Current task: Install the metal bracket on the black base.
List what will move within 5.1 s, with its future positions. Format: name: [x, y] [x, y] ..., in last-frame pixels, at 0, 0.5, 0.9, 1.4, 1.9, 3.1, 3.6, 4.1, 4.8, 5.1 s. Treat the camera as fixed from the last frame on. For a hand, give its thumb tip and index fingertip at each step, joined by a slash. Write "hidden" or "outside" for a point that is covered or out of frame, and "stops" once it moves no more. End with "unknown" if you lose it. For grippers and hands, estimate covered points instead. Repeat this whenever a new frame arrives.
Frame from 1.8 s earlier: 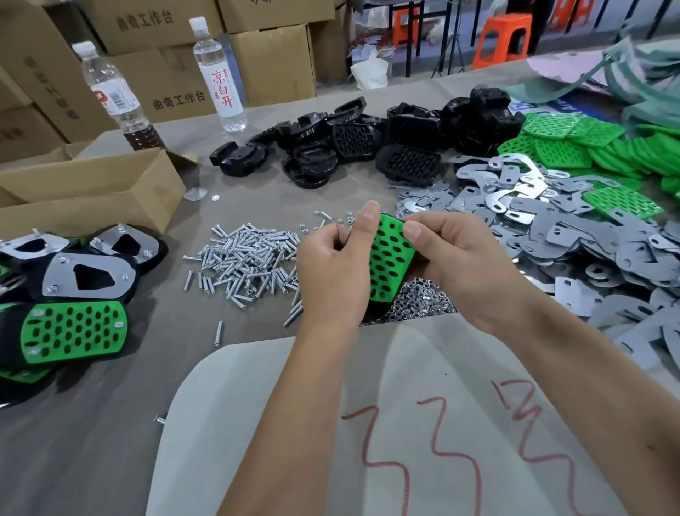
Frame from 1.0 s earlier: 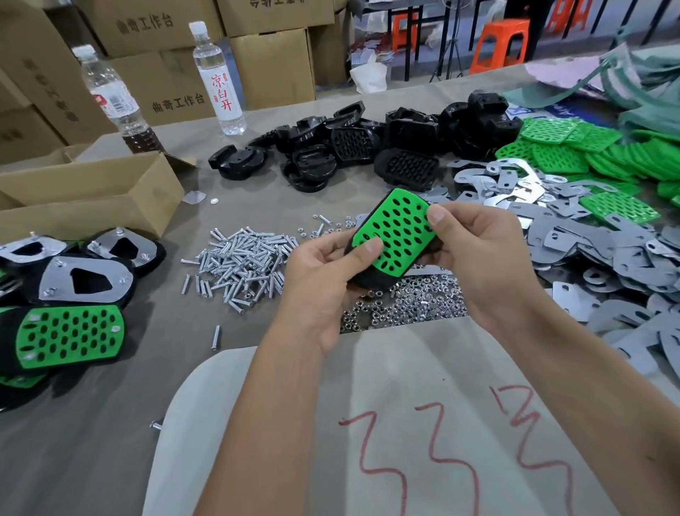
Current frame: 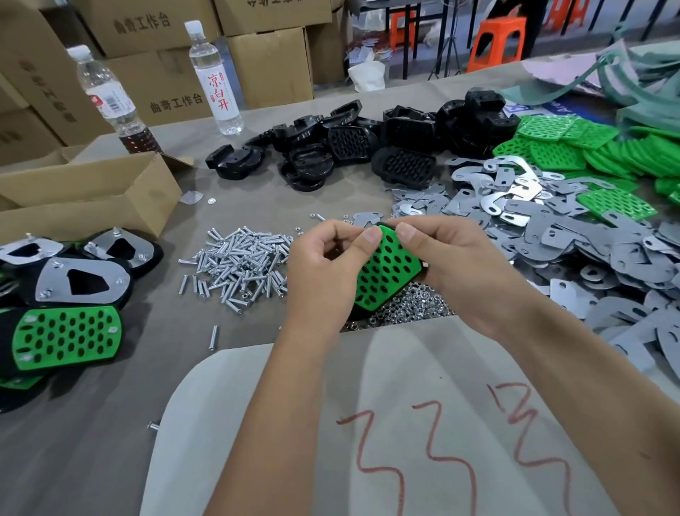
black base with green perforated plate: [382, 270] [391, 273] [391, 280] [375, 244] [392, 226] [398, 245] [383, 225] [375, 228] [357, 265] [359, 267]
left hand: [379, 233]/[375, 243] [383, 234]/[376, 248] [384, 231]/[379, 259] [348, 205]/[369, 228] [378, 217]/[383, 208] [348, 222]/[372, 242] [367, 246]/[354, 230] [313, 218]/[335, 228] [373, 245]/[365, 238] [372, 246]/[366, 240]
right hand: [396, 233]/[373, 237] [408, 234]/[383, 244] [396, 232]/[377, 244] [393, 232]/[385, 205] [405, 227]/[400, 193] [428, 217]/[416, 217] [426, 208]/[394, 212] [421, 215]/[382, 220] [380, 261]/[367, 268] [380, 262]/[367, 267]

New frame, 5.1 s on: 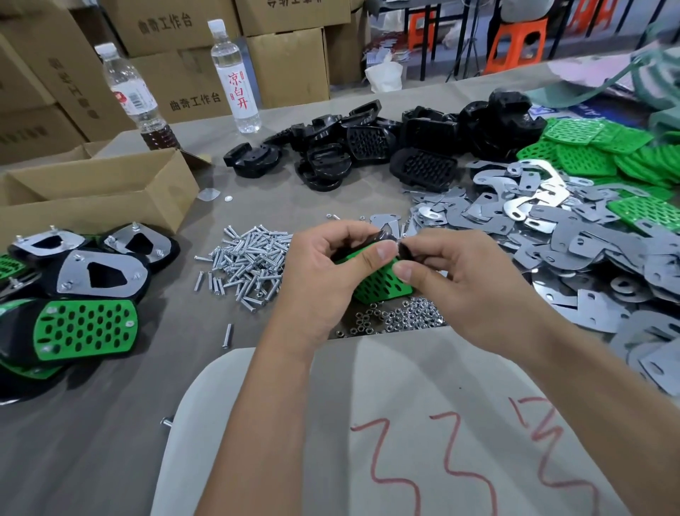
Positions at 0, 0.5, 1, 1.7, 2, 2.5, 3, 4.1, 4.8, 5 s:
black base with green perforated plate: [377, 270] [380, 275] [384, 240] [376, 247] [392, 239] [398, 245] [370, 242] [393, 220] [382, 236] [380, 239]
left hand: [391, 248]/[386, 242] [400, 257]/[394, 247] [380, 224]/[368, 211] [360, 234]/[366, 230] [380, 219]/[381, 229] [385, 233]/[391, 235] [338, 206]/[357, 242] [370, 222]/[383, 232] [354, 210]/[369, 222] [354, 210]/[374, 220]
right hand: [399, 265]/[385, 270] [402, 278]/[400, 280] [417, 243]/[404, 244] [414, 257]/[405, 244] [414, 261]/[412, 243] [422, 239]/[398, 248] [391, 263]/[375, 253] [426, 247]/[405, 219] [420, 254]/[394, 229] [410, 258]/[394, 232]

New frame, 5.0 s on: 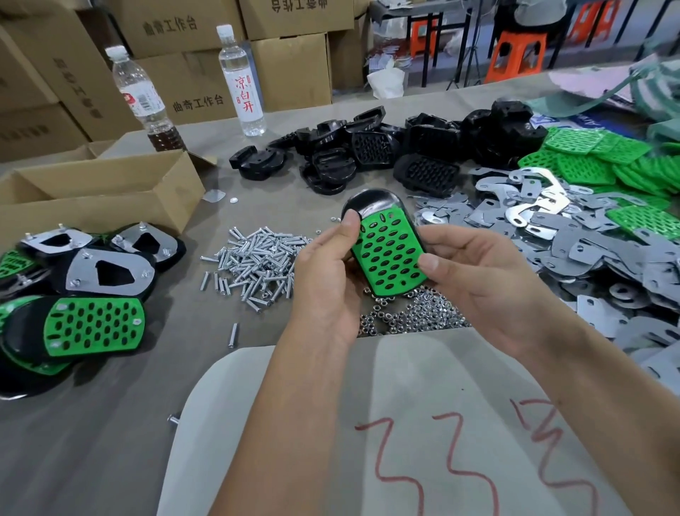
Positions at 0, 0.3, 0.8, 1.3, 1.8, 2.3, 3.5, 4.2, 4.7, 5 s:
black base with green perforated plate: [386, 243] [381, 249] [409, 264] [433, 237] [438, 230] [435, 231] [284, 253] [393, 264] stops
left hand: [361, 214]/[379, 224] [357, 218]/[384, 230] [386, 226]/[394, 247] [420, 256]/[417, 257] [428, 260]/[418, 252] [429, 267]/[423, 257] [270, 224]/[262, 249] [393, 240]/[387, 249] [384, 237]/[381, 248] [384, 236]/[379, 251]
right hand: [415, 261]/[399, 236] [417, 266]/[393, 237] [429, 245]/[410, 240] [456, 229]/[434, 227] [462, 223]/[442, 226] [459, 226]/[451, 233] [345, 276]/[354, 281] [424, 236]/[421, 244] [422, 240]/[420, 248] [419, 243]/[422, 255]

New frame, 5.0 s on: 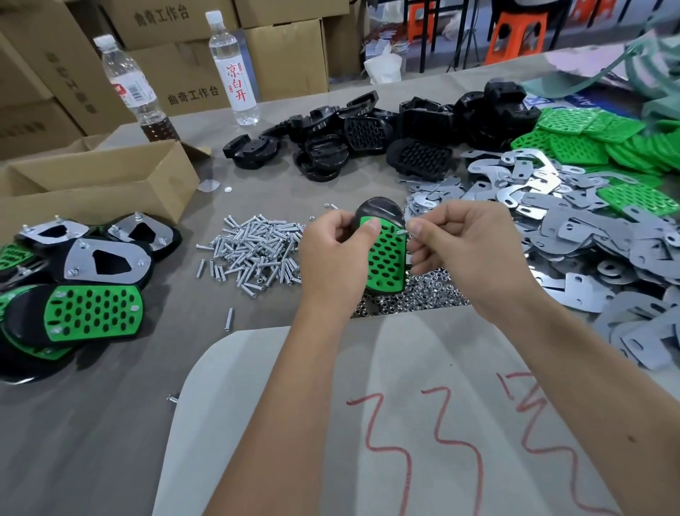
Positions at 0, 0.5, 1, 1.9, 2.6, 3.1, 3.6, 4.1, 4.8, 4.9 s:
black base with green perforated plate: [381, 246] [387, 255] [387, 256] [398, 241] [400, 243] [409, 233] [410, 265] [415, 271] [412, 262] [407, 262]
silver screw: [404, 233] [402, 233] [404, 236] [414, 219] [415, 225] [428, 215] hidden hidden [430, 244] [427, 247]
left hand: [375, 219]/[370, 234] [380, 229]/[377, 242] [379, 230]/[376, 244] [386, 219]/[385, 221] [386, 222]/[382, 224] [377, 204]/[380, 223] [313, 276]/[305, 283] [400, 240]/[399, 257] [416, 248]/[397, 248] [405, 243]/[393, 241]
right hand: [409, 225]/[412, 237] [409, 228]/[410, 240] [409, 233]/[412, 243] [421, 214]/[393, 223] [422, 216]/[395, 226] [436, 206]/[405, 216] [413, 225]/[416, 237] [398, 236]/[395, 231] [456, 200]/[455, 211] [452, 199]/[447, 199]

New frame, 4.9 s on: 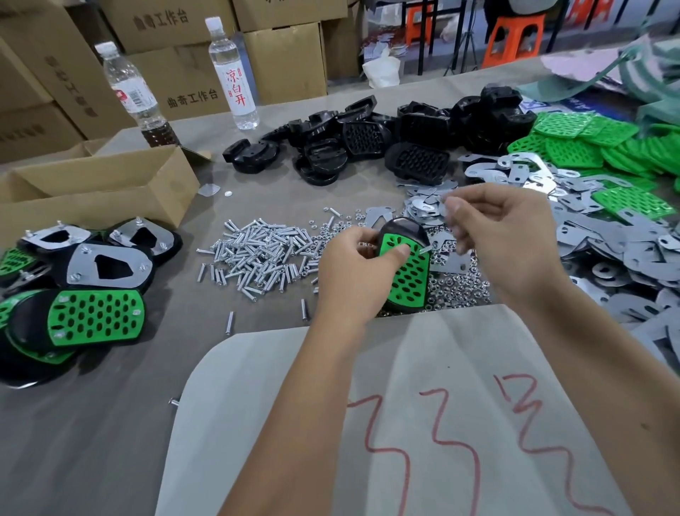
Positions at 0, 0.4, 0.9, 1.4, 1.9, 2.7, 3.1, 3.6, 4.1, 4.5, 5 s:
black base with green perforated plate: [405, 265] [403, 244] [405, 229] [405, 229] [398, 240] [398, 241] [408, 254] [408, 234] [334, 235] [349, 241] [360, 234]
silver screw: [425, 250] [405, 220] hidden hidden hidden hidden hidden hidden [349, 216] [364, 223] [378, 218]
silver screw: hidden [394, 223] [393, 218] [393, 212] hidden hidden hidden hidden [320, 217] [337, 220] [346, 217]
left hand: [403, 246]/[391, 244] [395, 237]/[387, 218] [404, 228]/[399, 216] [396, 228]/[384, 198] [403, 239]/[409, 216] [396, 228]/[405, 202] [410, 245]/[417, 216] [387, 223]/[387, 222] [318, 214]/[320, 220] [335, 211]/[338, 231] [346, 232]/[348, 226]
right hand: [449, 204]/[444, 203] [419, 218]/[412, 212] [404, 211]/[416, 222] [413, 199]/[439, 199] [422, 206]/[443, 238] [409, 197]/[413, 218] [407, 216]/[418, 227] [424, 197]/[414, 219] [427, 231]/[425, 227] [428, 233]/[440, 225] [433, 219]/[428, 217]

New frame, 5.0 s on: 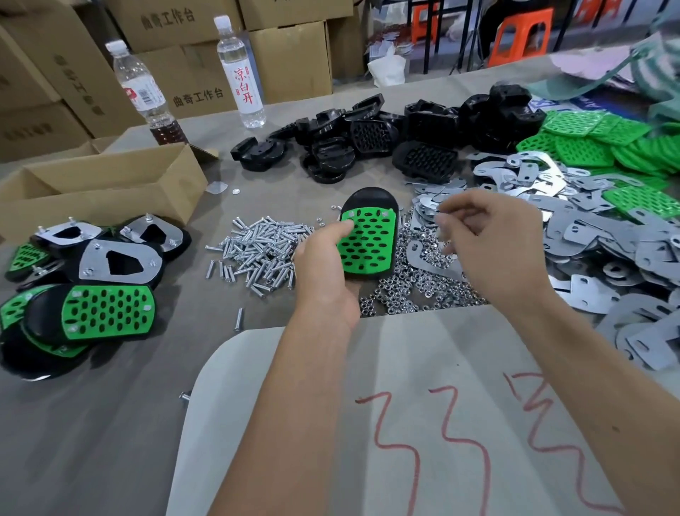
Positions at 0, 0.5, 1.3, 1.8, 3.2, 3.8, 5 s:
black base with green perforated plate: [369, 232] [374, 218] [372, 211] [378, 199] [397, 199] [397, 201] [384, 203]
silver screw: [387, 216] [381, 197] [382, 192] [389, 177] [401, 172] [406, 179] [376, 181]
silver screw: [355, 215] [357, 202] [364, 194] [363, 183] [372, 192] [394, 205] [359, 208]
left hand: [355, 230]/[357, 224] [377, 234]/[351, 217] [371, 231]/[351, 209] [376, 223]/[355, 200] [402, 234]/[399, 229] [411, 241]/[403, 239] [405, 234]/[405, 228]
right hand: [442, 217]/[438, 215] [400, 229]/[409, 237] [391, 241]/[408, 253] [399, 219]/[412, 229] [418, 221]/[403, 204] [426, 223]/[435, 256] [425, 206]/[423, 222]

